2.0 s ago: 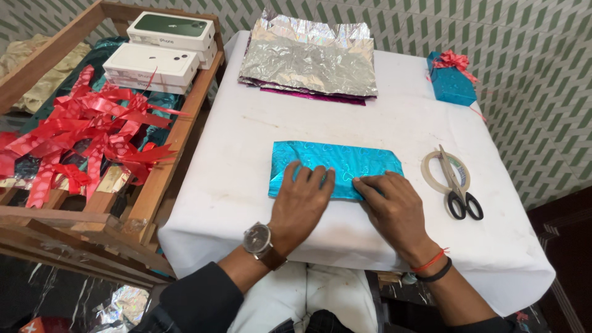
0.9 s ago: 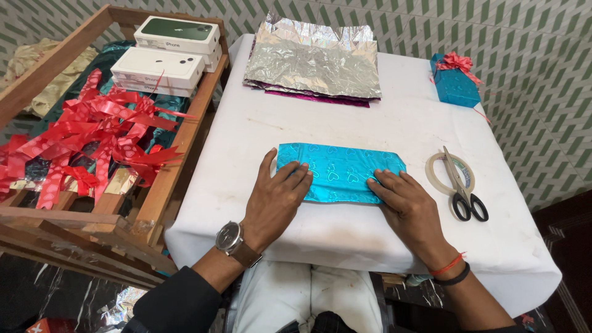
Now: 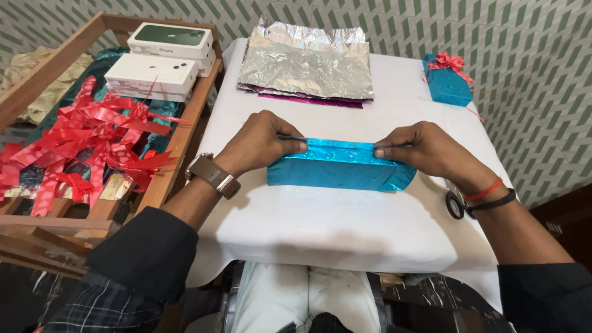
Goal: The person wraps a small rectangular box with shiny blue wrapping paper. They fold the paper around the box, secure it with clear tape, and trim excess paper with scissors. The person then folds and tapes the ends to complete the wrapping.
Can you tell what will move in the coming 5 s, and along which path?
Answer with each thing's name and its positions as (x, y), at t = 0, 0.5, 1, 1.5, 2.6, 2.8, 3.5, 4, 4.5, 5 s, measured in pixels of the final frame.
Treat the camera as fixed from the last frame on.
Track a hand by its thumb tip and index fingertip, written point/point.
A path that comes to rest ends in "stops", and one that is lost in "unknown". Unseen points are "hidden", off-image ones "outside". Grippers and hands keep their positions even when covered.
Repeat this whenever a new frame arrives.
left hand: (300, 150)/(300, 143) (304, 151)/(303, 145) (302, 155)/(301, 153) (279, 161)/(285, 158) (338, 166)/(338, 164) (340, 169)/(336, 167) (346, 173)/(344, 158) (340, 170)/(349, 159) (347, 169)/(350, 160) (345, 170)/(351, 160)
right hand: (381, 157)/(378, 152) (380, 158)/(380, 150) (384, 169)/(382, 160) (380, 172)/(376, 157) (381, 173)/(379, 158) (373, 178)/(377, 156) (361, 174)/(359, 164) (357, 174)/(357, 165) (387, 176)/(385, 158) (423, 172)/(420, 168)

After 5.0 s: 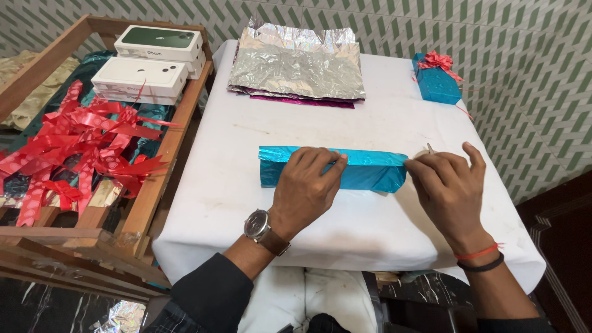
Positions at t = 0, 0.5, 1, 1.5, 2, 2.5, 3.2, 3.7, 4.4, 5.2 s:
roll of clear tape: (427, 163) (427, 163) (427, 163) (427, 163) (433, 169) (434, 168) (455, 150) (384, 167) (373, 176) (368, 190)
black-handled scissors: (430, 149) (430, 149) (430, 149) (430, 149) (443, 175) (438, 171) (452, 170) (376, 198) (359, 203) (428, 209)
left hand: (338, 168)/(344, 158) (337, 175)/(344, 158) (335, 186)/(344, 157) (349, 183)/(351, 153) (346, 188)/(349, 163) (345, 192)/(348, 171) (345, 195)/(346, 176) (346, 187)/(347, 159) (335, 180)/(341, 172) (332, 181)/(341, 170)
right hand: (414, 169)/(412, 165) (354, 176)/(361, 160) (356, 171)/(359, 161) (359, 171)/(360, 159) (428, 171)/(441, 157) (434, 178)/(440, 161) (434, 169)/(444, 164) (378, 201)/(377, 185) (367, 211)/(365, 195) (421, 194)/(409, 195)

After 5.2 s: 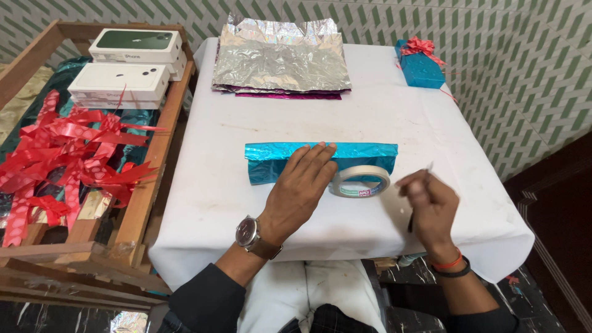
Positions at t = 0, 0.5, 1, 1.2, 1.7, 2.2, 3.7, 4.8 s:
black-handled scissors: (418, 196) (437, 169) (428, 157) (430, 158) (432, 175) (362, 223) (372, 220) (399, 208)
right hand: (410, 182)/(399, 183) (433, 161)/(417, 167) (445, 155)/(423, 151) (435, 169)/(423, 151) (421, 196)/(411, 166) (386, 234)/(337, 230) (357, 250)/(350, 219) (416, 222)/(389, 224)

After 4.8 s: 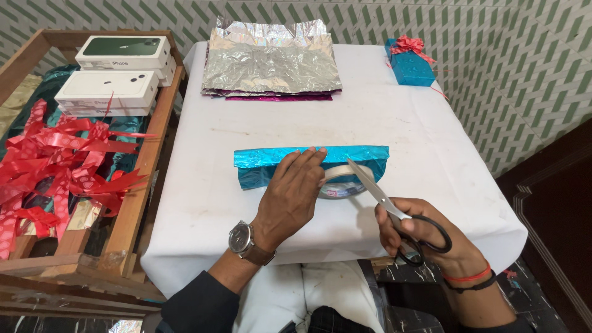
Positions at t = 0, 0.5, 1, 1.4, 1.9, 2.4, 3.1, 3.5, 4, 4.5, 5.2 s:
roll of clear tape: (346, 181) (346, 182) (333, 196) (369, 206) (422, 162) (421, 166) (422, 170) stops
black-handled scissors: (390, 207) (403, 204) (376, 192) (411, 188) (420, 160) (439, 155) (433, 163) (438, 151) (439, 147) (430, 170) (426, 173)
left hand: (321, 178)/(320, 174) (321, 178)/(319, 174) (322, 178)/(320, 173) (322, 178)/(321, 166) (336, 191)/(322, 170) (336, 195)/(322, 163) (336, 193)/(320, 172) (337, 194)/(317, 184) (334, 192)/(316, 185) (339, 197)/(315, 189) (343, 210)/(314, 187)
right hand: (408, 220)/(383, 223) (451, 196)/(398, 218) (352, 215)/(364, 197) (389, 200)/(394, 188) (412, 176)/(423, 164) (424, 177)/(445, 141) (426, 188)/(444, 172) (425, 163)/(450, 164) (435, 163)/(438, 151) (428, 179)/(422, 164) (353, 218)/(348, 210)

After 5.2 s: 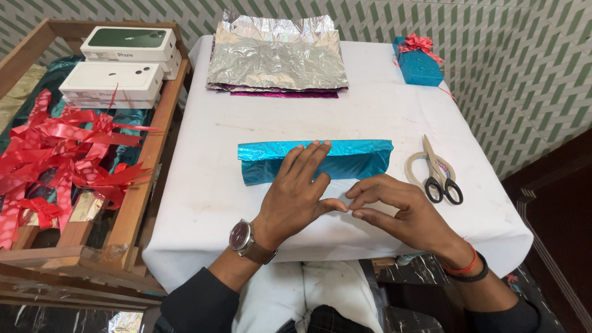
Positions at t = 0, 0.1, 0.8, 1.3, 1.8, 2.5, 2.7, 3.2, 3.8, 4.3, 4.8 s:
left hand: (349, 210)/(319, 185) (350, 212)/(319, 185) (338, 196)/(320, 182) (326, 181)/(318, 171) (325, 179)/(317, 170) (322, 179)/(317, 170) stops
right hand: (358, 218)/(353, 209) (361, 217)/(358, 212) (347, 151)/(353, 122) (335, 154)/(345, 120) (329, 159)/(331, 153) (328, 160)/(322, 147) (328, 163)/(325, 153) (327, 169)/(327, 159) (327, 168)/(333, 159) (329, 170)/(334, 159) (326, 171)/(329, 147)

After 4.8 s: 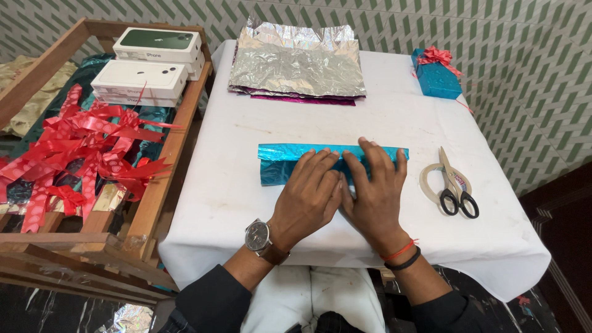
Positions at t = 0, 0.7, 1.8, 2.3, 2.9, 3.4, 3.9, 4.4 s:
long box in shiny blue wrapping paper: (333, 166) (330, 162) (322, 115) (310, 114) (304, 116) (305, 119) stops
left hand: (338, 183)/(336, 175) (338, 187)/(334, 180) (305, 127)/(310, 106) (310, 129)/(318, 117) (303, 130)/(311, 115) (306, 133)/(311, 114) (311, 134)/(317, 122) (310, 133)/(314, 120)
right hand: (343, 175)/(348, 152) (345, 165)/(341, 142) (371, 126)/(362, 114) (361, 129)/(358, 114) (351, 138)/(358, 109) (358, 128)/(364, 127) (335, 141)/(346, 139) (356, 132)/(359, 129)

